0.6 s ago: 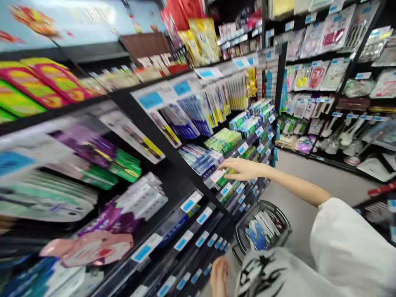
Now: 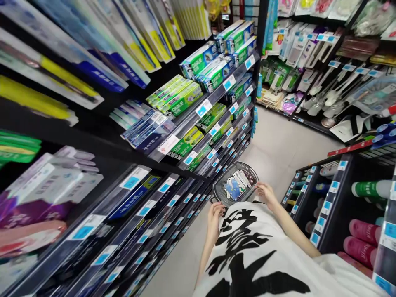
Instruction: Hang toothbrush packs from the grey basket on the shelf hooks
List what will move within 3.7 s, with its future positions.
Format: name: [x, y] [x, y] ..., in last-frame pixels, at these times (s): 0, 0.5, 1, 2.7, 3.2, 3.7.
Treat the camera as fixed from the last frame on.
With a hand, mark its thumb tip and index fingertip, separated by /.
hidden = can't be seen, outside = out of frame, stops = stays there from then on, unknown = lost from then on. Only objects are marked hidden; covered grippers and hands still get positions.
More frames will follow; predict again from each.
left hand: [220, 206]/[220, 205] [246, 202]/[243, 201] [248, 201]/[246, 199] [227, 198]/[227, 200] [225, 189]/[226, 190] [226, 187]/[225, 188]
right hand: [257, 187]/[257, 185] [278, 188]/[279, 186] [283, 184]/[285, 183] [255, 196]/[257, 195] [251, 211]/[250, 211] [248, 206]/[247, 207]

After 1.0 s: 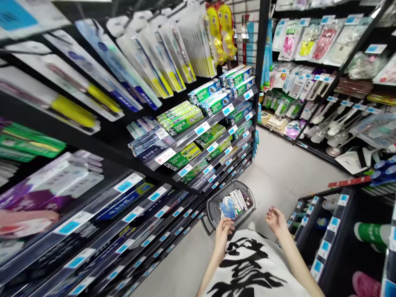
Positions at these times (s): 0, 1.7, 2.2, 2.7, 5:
yellow and blue toothbrush multipack: [228, 208] [228, 208] [228, 208] [225, 208] [150, 268]
left hand: [231, 223]/[230, 221] [215, 218]/[216, 220] [219, 207]/[219, 209] [221, 206]/[219, 207] outside
right hand: [271, 209]/[273, 208] [246, 220]/[247, 219] [241, 238]/[240, 237] [239, 231]/[237, 231] outside

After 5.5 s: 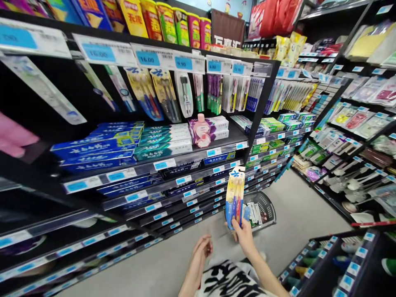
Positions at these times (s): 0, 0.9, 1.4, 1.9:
yellow and blue toothbrush multipack: [235, 199] [221, 212] [219, 216] [219, 215]
left hand: [210, 236]/[210, 237] [220, 236]/[218, 228] [223, 238]/[215, 231] [225, 238]/[214, 230]
right hand: [233, 219]/[230, 223] [226, 234]/[223, 239] [225, 238]/[222, 245] [225, 238]/[223, 243]

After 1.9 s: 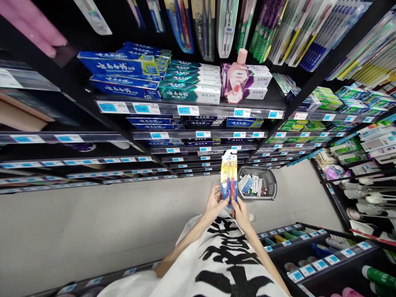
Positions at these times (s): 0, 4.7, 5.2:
right hand: [232, 199]/[228, 201] [227, 217]/[227, 208] [230, 217]/[228, 216]

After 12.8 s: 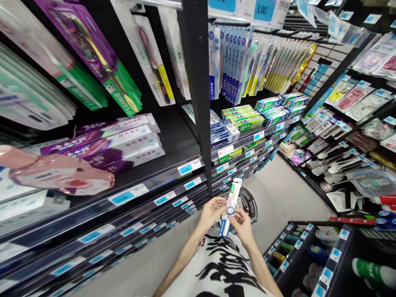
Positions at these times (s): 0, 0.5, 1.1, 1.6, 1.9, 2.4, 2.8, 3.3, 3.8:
white toothbrush pack with green logo and blue end: [230, 207] [232, 205] [232, 205] [232, 206] [232, 206] [233, 208] [223, 209] [222, 209] [227, 224]
left hand: [227, 207]/[225, 200] [229, 205]/[226, 201] [229, 206]/[226, 202] [228, 206]/[226, 203] [229, 209]/[227, 204] [231, 214]/[232, 208] [227, 212]/[229, 209] [224, 212]/[226, 209] [230, 230]/[225, 223]
right hand: [229, 217]/[231, 214] [231, 214]/[232, 211] [231, 214]/[233, 212] [231, 215]/[232, 213] [231, 215]/[232, 213] [233, 218]/[232, 216] [227, 223]/[225, 218] [225, 224]/[226, 217] [232, 229]/[227, 221]

